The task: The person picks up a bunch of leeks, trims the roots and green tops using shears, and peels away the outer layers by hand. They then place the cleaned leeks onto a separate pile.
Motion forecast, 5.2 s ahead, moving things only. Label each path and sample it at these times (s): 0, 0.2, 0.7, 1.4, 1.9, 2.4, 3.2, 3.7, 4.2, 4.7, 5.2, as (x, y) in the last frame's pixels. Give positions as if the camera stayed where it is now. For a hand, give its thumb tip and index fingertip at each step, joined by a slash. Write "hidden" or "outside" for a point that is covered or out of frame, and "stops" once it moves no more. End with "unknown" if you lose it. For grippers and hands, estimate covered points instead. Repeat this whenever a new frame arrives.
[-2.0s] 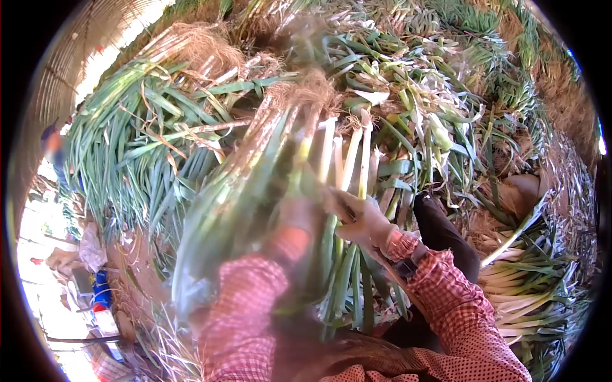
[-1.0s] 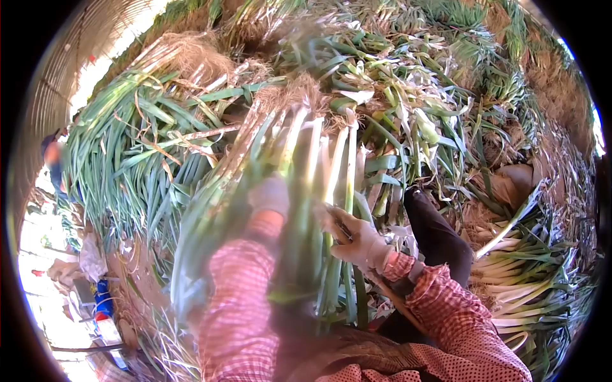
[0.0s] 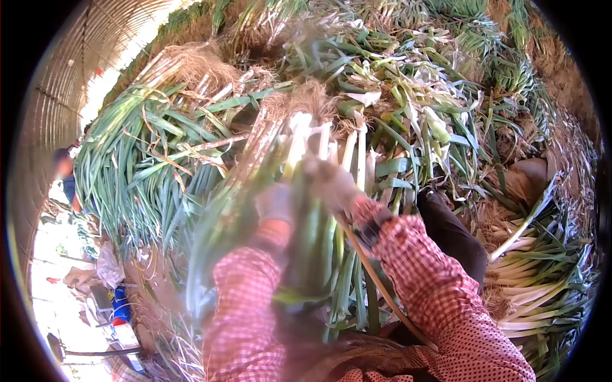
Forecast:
hand trimming tool with hose: (317, 174) (323, 167) (354, 215) (325, 176) (354, 220) (323, 260) (313, 232) (320, 233) (322, 242) (290, 186) (308, 193)
thick white-stemmed leek: (287, 177) (290, 174) (310, 209) (305, 205) stops
long green-topped leek: hidden hidden hidden hidden hidden (272, 219) (269, 227) (273, 231) (268, 236) (256, 217) (252, 210)
left hand: (285, 193)/(282, 191) (278, 193)/(268, 186) (316, 234)/(301, 224) (246, 191)/(232, 188) (252, 198)/(242, 190) (270, 210)/(268, 213) (274, 219)/(281, 222) (273, 231)/(273, 231) (268, 224)/(261, 225) (290, 215)/(272, 213) (284, 212)/(279, 212)
right hand: (311, 189)/(311, 169) (316, 190)/(310, 170) (356, 236)/(346, 201) (321, 193)/(319, 175) (344, 240)/(342, 201) (326, 282)/(319, 247) (316, 251)/(312, 219) (322, 253)/(312, 228) (324, 261)/(315, 230) (295, 203)/(293, 176) (314, 213)/(308, 180)

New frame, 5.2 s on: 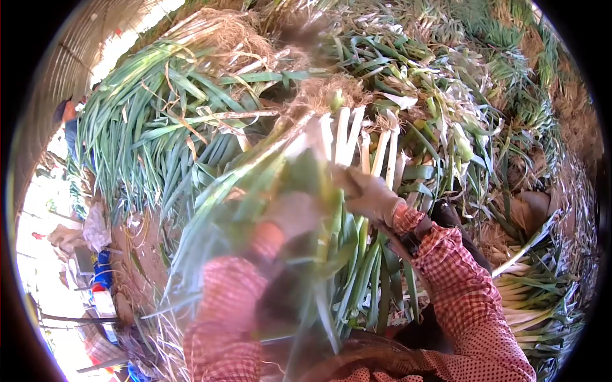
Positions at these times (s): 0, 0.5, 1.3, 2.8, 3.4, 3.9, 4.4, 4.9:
hand trimming tool with hose: (345, 181) (347, 224) (327, 200) (385, 215) (385, 171) (395, 201) (385, 203) (317, 197)
thick white-stemmed leek: (339, 194) (339, 194) (339, 194) (339, 194) (349, 172) (347, 175) (367, 188) hidden
small bunch of leeks: (244, 172) (262, 178) (284, 196) (320, 197) (352, 168) (352, 178) (364, 209) (339, 211)
tan-stemmed leek: hidden hidden hidden hidden hidden hidden (283, 184) (270, 195)
left hand: (315, 198)/(306, 197) (267, 187)/(255, 175) (296, 207)/(284, 202) (323, 200)/(309, 193) (343, 186)/(325, 175) (347, 190)/(328, 173) (357, 209)/(350, 193) (280, 203)/(259, 201)
right hand: (349, 203)/(345, 169) (346, 247)/(338, 207) (331, 215)/(332, 193) (380, 235)/(377, 194) (382, 194)/(384, 161) (392, 222)/(395, 188) (387, 225)/(383, 187) (324, 226)/(319, 193)

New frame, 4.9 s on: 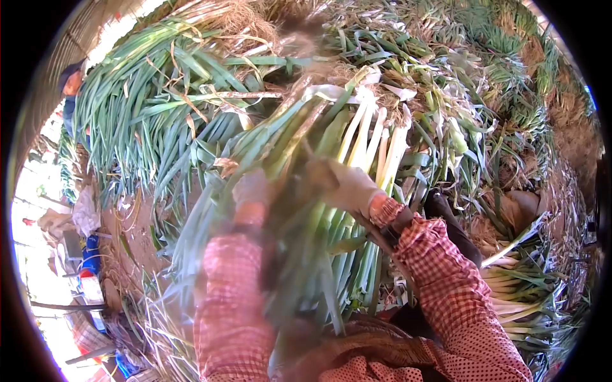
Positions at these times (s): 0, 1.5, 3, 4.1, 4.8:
hand trimming tool with hose: (321, 173) (332, 127) (336, 154) (318, 128) (342, 189)
tan-stemmed leek: (274, 170) (277, 162) (313, 173) stops
slender leek: hidden hidden (300, 140) (283, 147) (306, 166)
pale green leek: hidden hidden (270, 126) (270, 126) (284, 149)
left hand: (282, 179)/(261, 177) (277, 185)/(266, 179) (297, 153)/(292, 148) (281, 159)/(275, 148) (288, 159)/(285, 153)
right hand: (328, 201)/(322, 169) (330, 146)/(330, 135) (346, 161)/(336, 149) (314, 148)/(314, 135) (352, 210)/(336, 184)

